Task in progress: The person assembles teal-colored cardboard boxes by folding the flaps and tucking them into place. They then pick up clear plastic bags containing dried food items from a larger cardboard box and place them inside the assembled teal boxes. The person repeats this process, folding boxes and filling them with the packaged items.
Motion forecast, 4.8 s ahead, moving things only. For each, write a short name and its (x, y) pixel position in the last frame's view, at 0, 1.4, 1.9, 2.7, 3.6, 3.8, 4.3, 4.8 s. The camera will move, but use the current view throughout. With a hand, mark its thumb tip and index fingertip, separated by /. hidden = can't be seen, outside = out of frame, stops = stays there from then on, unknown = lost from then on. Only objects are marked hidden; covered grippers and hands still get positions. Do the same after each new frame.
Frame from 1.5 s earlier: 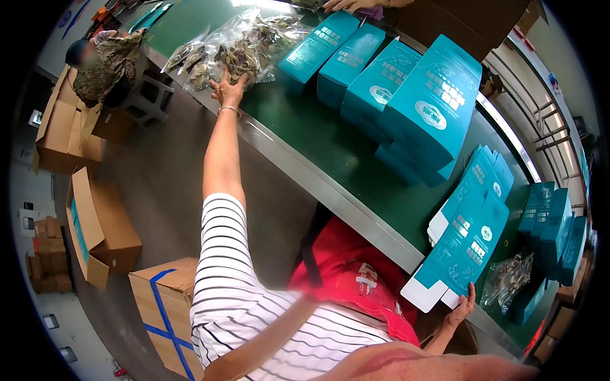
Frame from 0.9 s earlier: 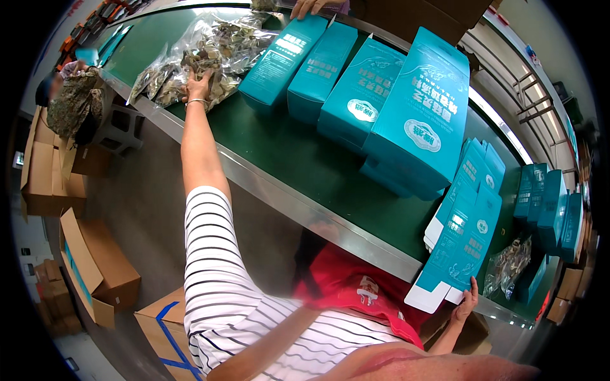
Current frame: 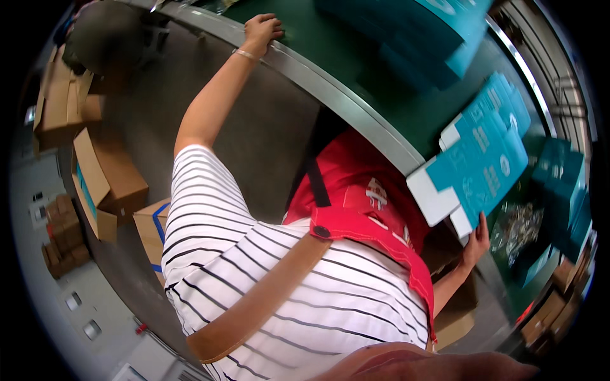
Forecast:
teal cardboard box: (472, 171) (496, 138) (463, 168) (430, 177) (443, 165) (484, 130) (458, 102) (433, 90)
left hand: (275, 17)/(275, 15) (462, 94)/(460, 93) (450, 137)/(449, 134) (438, 155)/(443, 147) (421, 167)/(451, 161) (414, 121)/(432, 116) (411, 106)/(421, 104) (385, 96)/(395, 91)
right hand: (471, 227)/(482, 212) (557, 171)/(573, 159) (503, 213)/(497, 192) (449, 212)/(439, 188) (505, 231)/(473, 190) (553, 295)/(571, 220) (468, 158)/(464, 136) (427, 163)/(423, 134)

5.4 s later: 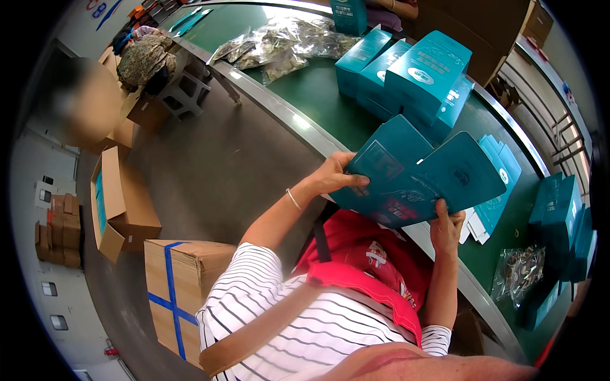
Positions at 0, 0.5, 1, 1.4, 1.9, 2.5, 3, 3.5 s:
teal cardboard box: (410, 181) (386, 190) (358, 176) (353, 176) (347, 174) (350, 172) (358, 186) (357, 193)
left hand: (366, 181)/(372, 158) (362, 188)/(359, 131) (328, 173)/(333, 126) (319, 169)/(328, 140) (316, 160)/(320, 172) (320, 157)/(328, 155) (344, 168)/(350, 144) (345, 173)/(348, 155)
right hand: (439, 200)/(437, 192) (404, 200)/(425, 166) (356, 204)/(359, 188) (364, 194)/(373, 168) (363, 195)/(365, 174) (363, 184)/(387, 154) (354, 198)/(376, 167) (356, 205)/(371, 181)

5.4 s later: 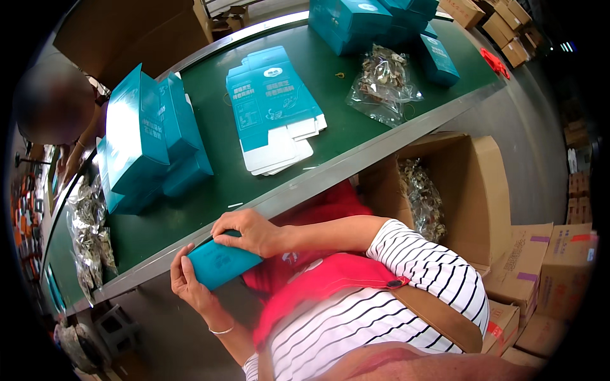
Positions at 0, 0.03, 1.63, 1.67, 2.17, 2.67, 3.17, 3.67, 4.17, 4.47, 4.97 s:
teal cardboard box: (223, 261) (223, 259) (236, 261) (236, 261) (213, 300) (148, 258) (100, 241) (115, 198) (119, 203) stops
left hand: (183, 255)/(186, 246) (182, 255)/(186, 246) (204, 266)/(200, 247) (202, 268)/(198, 249) (196, 330)/(181, 302) (193, 309)/(155, 293) (126, 260)/(104, 268) (127, 213)/(106, 205) (230, 184)/(208, 164) (251, 156)/(235, 142) (255, 149)/(247, 139)
right hand: (221, 239)/(218, 234) (221, 239)/(218, 234) (226, 239)/(222, 238) (226, 234)/(219, 234) (232, 245)/(223, 265) (209, 273)/(174, 223) (278, 190)/(264, 178) (303, 170)/(294, 162) (318, 103)/(325, 89) (317, 104)/(322, 93) (328, 101)/(330, 86)

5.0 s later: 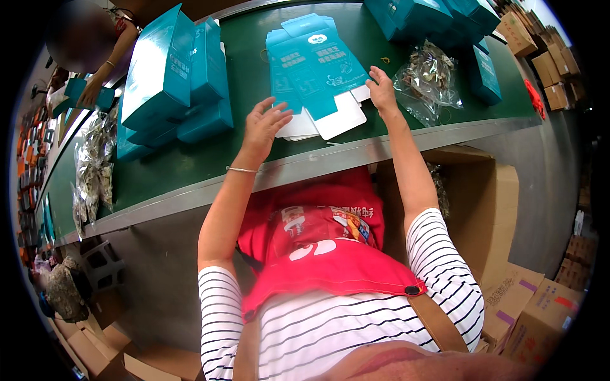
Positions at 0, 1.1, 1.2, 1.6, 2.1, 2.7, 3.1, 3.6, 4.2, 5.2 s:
teal cardboard box: (316, 74) (389, 39) (363, 46) (254, 107) (217, 182) (256, 206) (244, 185) (242, 200) (204, 164) (225, 158)
left hand: (281, 111)/(274, 100) (224, 133)/(255, 98) (272, 164)/(252, 107) (246, 190)/(237, 164) (192, 217)/(194, 208) (222, 212)/(225, 201) (245, 218)/(219, 181) (236, 220)/(230, 200) (186, 215)/(184, 209) (209, 204)/(208, 195)
right hand: (366, 82)/(371, 67) (395, 84)/(393, 65) (410, 74)/(408, 57) (282, 144)/(269, 111) (262, 123)/(255, 109) (291, 207)/(289, 197) (276, 156)/(272, 169) (279, 149)/(257, 185) (259, 158)/(242, 127) (257, 148)/(248, 148)

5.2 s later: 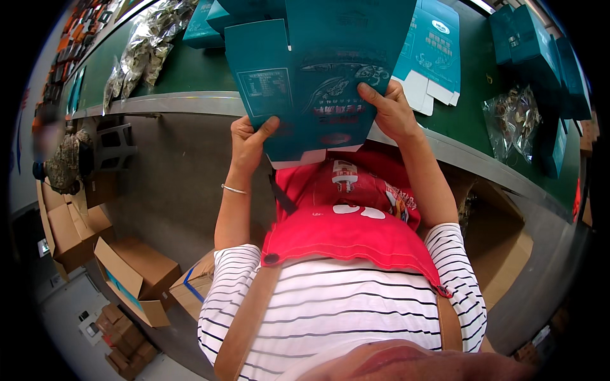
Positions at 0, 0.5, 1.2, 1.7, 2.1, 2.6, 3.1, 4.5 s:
teal cardboard box: (315, 81) (310, 92) (280, 137) (285, 136) (291, 145) (285, 158) (289, 161) (302, 155)
left hand: (274, 118)/(276, 109) (263, 96)/(250, 73) (258, 152)/(273, 127) (276, 146)/(258, 98) (284, 151)/(269, 106) (279, 162)/(265, 127) (257, 144)/(267, 129) (267, 132)/(264, 124)
right hand: (358, 88)/(345, 83) (354, 97)/(341, 86) (314, 156)/(310, 134) (313, 149)/(311, 100) (306, 163)/(313, 114) (304, 172)/(311, 139) (308, 166)/(315, 140) (328, 131)/(325, 108)

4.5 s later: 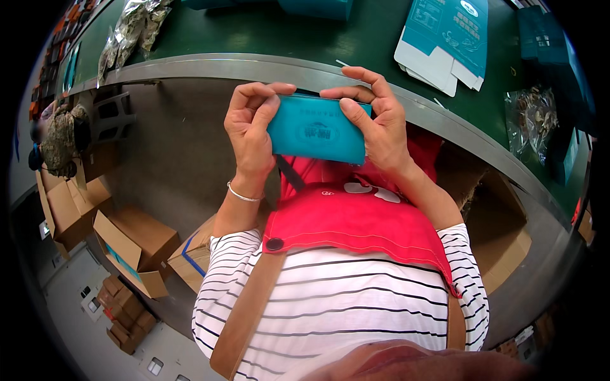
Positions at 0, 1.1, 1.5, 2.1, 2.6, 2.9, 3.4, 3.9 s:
teal cardboard box: (317, 129) (273, 94) (288, 120) (103, 64) outside outside outside outside
left hand: (275, 98)/(272, 89) (175, 122)/(204, 83) (251, 161)/(229, 90) (128, 91)/(159, 70) outside outside (313, 39)/(320, 35) (388, 38)/(386, 24)
right hand: (346, 101)/(343, 75) (339, 150)/(352, 56) (362, 150)/(344, 76) (421, 88)/(432, 61) (441, 106)/(444, 95) (435, 104)/(438, 94) (482, 87)/(495, 79) (476, 76)/(476, 68)

